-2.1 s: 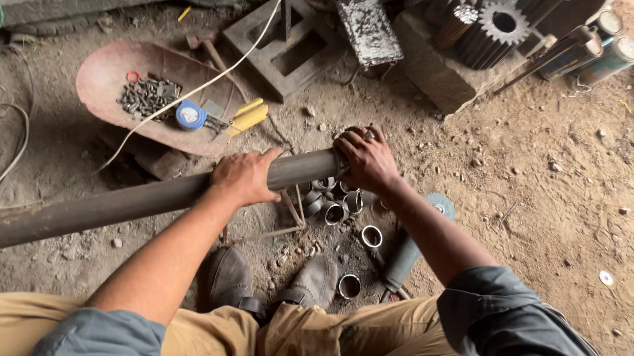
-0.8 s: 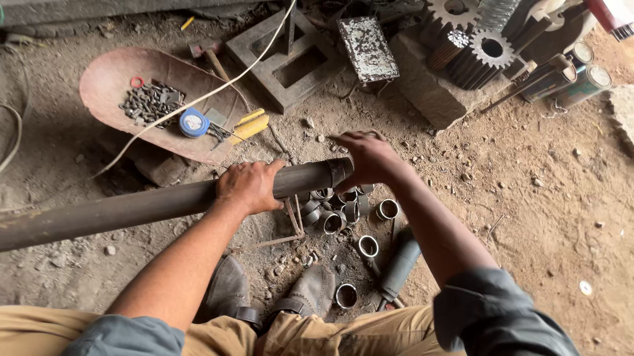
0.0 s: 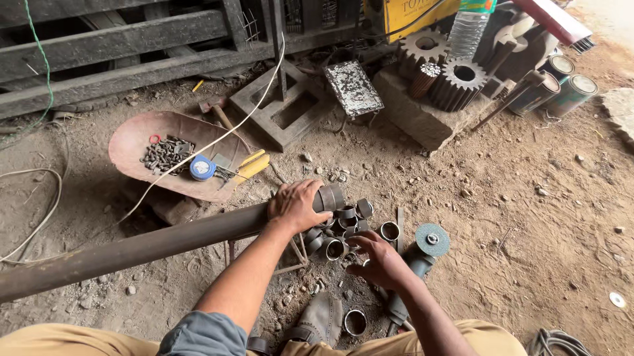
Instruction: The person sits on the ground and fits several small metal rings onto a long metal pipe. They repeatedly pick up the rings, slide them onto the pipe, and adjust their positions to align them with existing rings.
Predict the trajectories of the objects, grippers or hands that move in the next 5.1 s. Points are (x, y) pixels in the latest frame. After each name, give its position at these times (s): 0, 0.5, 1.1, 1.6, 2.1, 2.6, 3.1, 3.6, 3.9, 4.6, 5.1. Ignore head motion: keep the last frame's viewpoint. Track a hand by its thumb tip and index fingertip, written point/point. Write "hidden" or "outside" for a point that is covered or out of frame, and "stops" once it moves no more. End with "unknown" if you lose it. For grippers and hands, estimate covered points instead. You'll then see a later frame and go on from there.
left hand: (330, 218)/(318, 179) (326, 214)/(315, 187) (327, 213)/(313, 185) (326, 213)/(314, 185) (327, 212)/(314, 184) (326, 213)/(315, 184) (328, 222)/(310, 162) (327, 217)/(318, 174) (329, 215)/(319, 181) stops
right hand: (346, 271)/(345, 240) (345, 268)/(343, 239) (344, 266)/(342, 239) (345, 266)/(343, 239) (345, 267)/(342, 239) (344, 268)/(343, 241) (347, 265)/(351, 225) (346, 251)/(364, 199) (344, 253)/(354, 203) stops

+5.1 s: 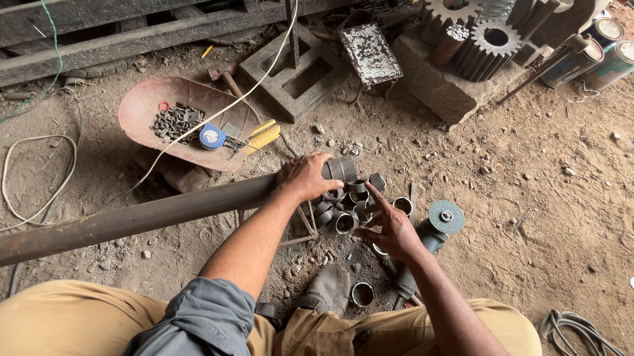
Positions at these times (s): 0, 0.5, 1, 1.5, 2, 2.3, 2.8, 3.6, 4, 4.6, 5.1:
left hand: (341, 188)/(329, 159) (342, 186)/(331, 157) (342, 193)/(329, 155) (343, 190)/(329, 155) (341, 195)/(329, 152) (321, 191)/(312, 143) (210, 218)/(209, 188) (212, 221)/(203, 185) stops
right hand: (355, 233)/(368, 182) (354, 235)/(367, 183) (354, 235)/(366, 183) (354, 234)/(366, 183) (356, 236)/(367, 184) (360, 237)/(369, 189) (341, 224)/(355, 177) (338, 213)/(348, 173) (374, 200)/(389, 160) (368, 206)/(388, 166) (362, 209)/(385, 171)

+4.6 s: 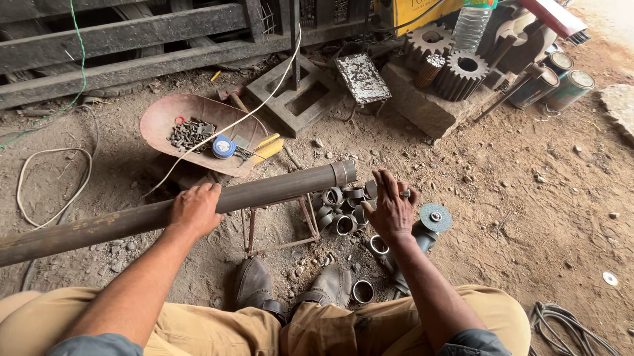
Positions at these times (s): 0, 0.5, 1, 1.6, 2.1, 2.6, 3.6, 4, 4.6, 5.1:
right hand: (362, 207)/(378, 170) (356, 209)/(376, 174) (356, 209)/(375, 173) (358, 210)/(374, 173) (354, 212)/(369, 174) (349, 219)/(366, 174) (328, 236)/(333, 197) (327, 233)/(338, 185) stops

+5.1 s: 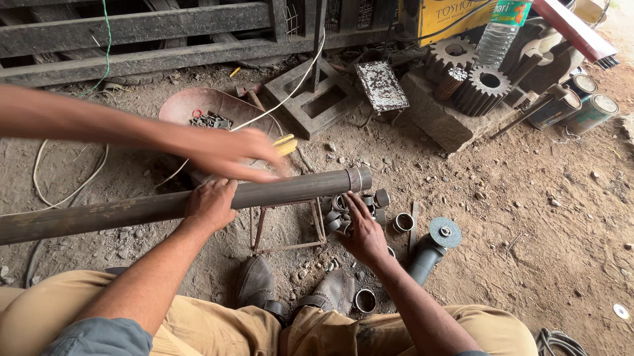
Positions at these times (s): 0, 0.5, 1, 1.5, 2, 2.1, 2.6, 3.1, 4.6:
long metal pipe: (185, 204) (184, 205) (184, 205) (184, 204) (184, 206) (184, 204) (206, 200) (209, 201) (199, 202)
short steel ring: (380, 216) (380, 216) (380, 216) (380, 216) (380, 216) (380, 216) (388, 231) (384, 233) (382, 185)
right hand: (336, 236)/(350, 193) (340, 231)/(356, 190) (341, 229)/(356, 188) (335, 235)/(347, 191) (339, 229)/(353, 189) (335, 231)/(346, 188) (384, 218)/(387, 213) (385, 220)/(383, 220) (390, 195)/(386, 197)

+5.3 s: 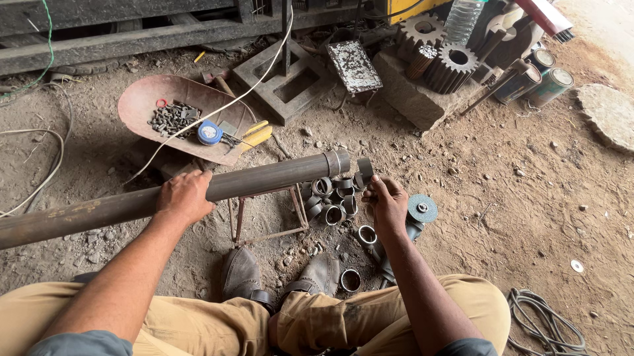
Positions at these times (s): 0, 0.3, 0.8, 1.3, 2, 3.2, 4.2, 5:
long metal pipe: (175, 195) (175, 194) (175, 194) (173, 193) (174, 194) (176, 193) (185, 195) (192, 189)
short steel ring: (365, 169) (380, 162) (396, 157) (393, 158) (340, 182) (338, 183) (372, 211) hidden
left hand: (210, 207)/(206, 181) (211, 207)/(205, 180) (211, 208)/(206, 179) (211, 207)/(204, 182) (211, 208)/(205, 181) (211, 207)/(203, 181) (328, 185)/(319, 149) (329, 183)/(320, 153)
right hand: (376, 177)/(371, 181) (384, 180)/(382, 174) (391, 180)/(392, 172) (390, 179)/(390, 173) (349, 190)/(345, 191) (347, 192)/(342, 192) (370, 205)/(372, 205) (345, 185)/(357, 164)

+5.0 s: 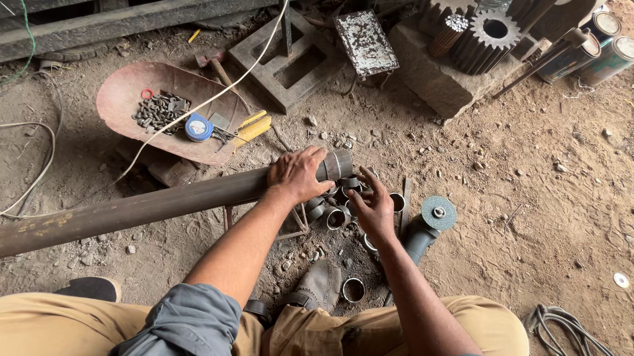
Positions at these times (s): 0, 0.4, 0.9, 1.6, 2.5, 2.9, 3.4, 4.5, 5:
long metal pipe: (175, 200) (179, 201) (180, 200) (180, 199) (178, 200) (176, 203) (160, 208) (174, 200) (175, 201)
left hand: (331, 188)/(321, 152) (335, 185)/(323, 149) (334, 185)/(324, 149) (330, 185)/(323, 155) (332, 186)/(321, 151) (334, 192)/(329, 135) (185, 240)/(184, 212) (185, 217)/(185, 175) (194, 216)/(188, 173)
right hand: (348, 193)/(363, 166) (346, 192)/(359, 164) (343, 193)/(358, 164) (351, 168)/(355, 148) (382, 161)/(387, 137) (371, 225)/(377, 189) (348, 223)/(353, 175) (341, 218)/(349, 170) (350, 213)/(358, 166)

